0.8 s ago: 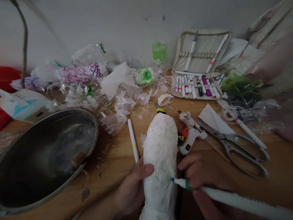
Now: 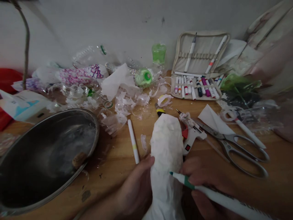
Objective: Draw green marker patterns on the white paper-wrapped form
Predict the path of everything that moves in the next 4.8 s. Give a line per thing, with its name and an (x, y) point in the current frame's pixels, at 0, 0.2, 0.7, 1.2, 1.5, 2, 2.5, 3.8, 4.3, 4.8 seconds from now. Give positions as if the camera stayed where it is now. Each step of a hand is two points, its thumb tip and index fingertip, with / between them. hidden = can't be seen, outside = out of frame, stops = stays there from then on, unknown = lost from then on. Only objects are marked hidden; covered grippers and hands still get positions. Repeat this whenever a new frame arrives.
green-tipped white marker: (222, 199) (211, 200) (208, 201) (235, 187) (234, 193) (210, 198) (210, 201) (207, 204) (205, 204) (236, 189)
left hand: (162, 158)/(174, 147) (160, 165)/(169, 149) (162, 171)/(165, 147) unknown
right hand: (187, 188)/(186, 184) (182, 195)/(180, 189) (183, 182)/(180, 191) (191, 176)/(190, 180) (194, 175)/(189, 181) (184, 179)/(182, 185) (188, 182)/(184, 190) (188, 193)/(182, 194) (185, 187)/(181, 195) (191, 178)/(188, 184)

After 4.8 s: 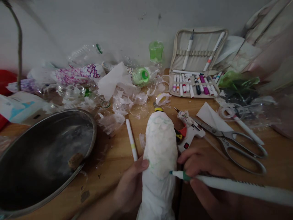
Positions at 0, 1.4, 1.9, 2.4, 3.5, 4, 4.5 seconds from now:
green-tipped white marker: (233, 186) (206, 200) (233, 186) (212, 197) (233, 193) (224, 198) (215, 202)
left hand: (153, 162)/(167, 149) (160, 163)/(162, 145) (154, 165)/(164, 161) (156, 161)/(170, 153) (153, 163)/(165, 160) (161, 164)/(166, 148) (154, 159)/(164, 148)
right hand: (189, 176)/(186, 183) (180, 182)/(176, 189) (187, 173)/(184, 175) (181, 179)/(180, 182) (190, 179)/(188, 185) unknown

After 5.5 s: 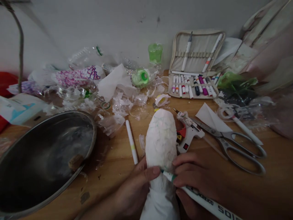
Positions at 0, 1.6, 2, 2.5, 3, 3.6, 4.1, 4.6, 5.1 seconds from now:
green-tipped white marker: (202, 199) (231, 193) (232, 189) (235, 187) (233, 187) (232, 188) (234, 189) (220, 200) (203, 203)
left hand: (161, 168)/(165, 156) (157, 159)/(163, 144) (158, 160)/(164, 144) (160, 163)/(163, 144) (159, 160)/(159, 143) (154, 156)/(163, 147) unknown
right hand: (176, 183)/(173, 188) (184, 173)/(182, 176) (183, 173)/(182, 177) (187, 174)/(185, 178) unknown

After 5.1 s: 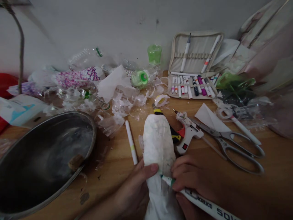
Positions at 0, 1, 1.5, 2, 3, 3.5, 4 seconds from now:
green-tipped white marker: (201, 202) (224, 197) (207, 198) (212, 202) (216, 200) (204, 202) (231, 188)
left hand: (160, 164)/(166, 151) (155, 162)/(167, 154) (161, 166)/(166, 149) (155, 166)/(168, 156) (162, 169)/(166, 154) (158, 163)/(164, 152) (153, 167)/(165, 151)
right hand: (178, 188)/(175, 194) (187, 180)/(181, 184) (176, 178)/(174, 181) (182, 198)/(182, 204) (182, 183)/(176, 183) (179, 190)/(172, 191) (187, 179)/(186, 185)

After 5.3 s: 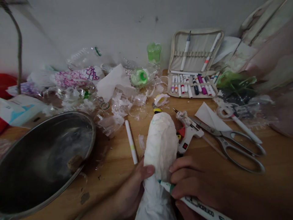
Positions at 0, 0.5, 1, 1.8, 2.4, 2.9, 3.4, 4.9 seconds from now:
green-tipped white marker: (196, 205) (233, 192) (219, 203) (212, 201) (232, 190) (209, 200) (204, 203) (200, 200)
left hand: (157, 167)/(166, 153) (149, 165)/(167, 168) (154, 163)/(165, 158) (152, 161)/(164, 163) (153, 159)/(165, 156) (159, 165)/(164, 154) (153, 165)/(167, 157) (158, 164)/(163, 152)
right hand: (179, 194)/(171, 196) (186, 183)/(185, 188) (184, 184)/(181, 190) (180, 182)/(177, 188) (184, 181)/(183, 182) (178, 182)/(173, 186) (176, 188)/(174, 190) (176, 188)/(172, 192)

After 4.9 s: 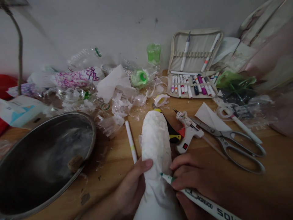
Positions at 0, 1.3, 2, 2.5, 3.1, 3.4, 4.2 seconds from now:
green-tipped white marker: (201, 200) (199, 200) (227, 198) (206, 198) (218, 199) (232, 188) (197, 200)
left hand: (158, 164)/(164, 152) (162, 169)/(162, 166) (148, 167)/(166, 169) (154, 159)/(165, 156) (156, 162)/(165, 152) (149, 168)/(163, 161) (158, 168)/(162, 158)
right hand: (177, 188)/(172, 192) (178, 184)/(171, 189) (188, 180)/(186, 186) (178, 182)/(173, 185) (178, 181)/(176, 186) (185, 178)/(182, 180) (176, 185)/(169, 186)

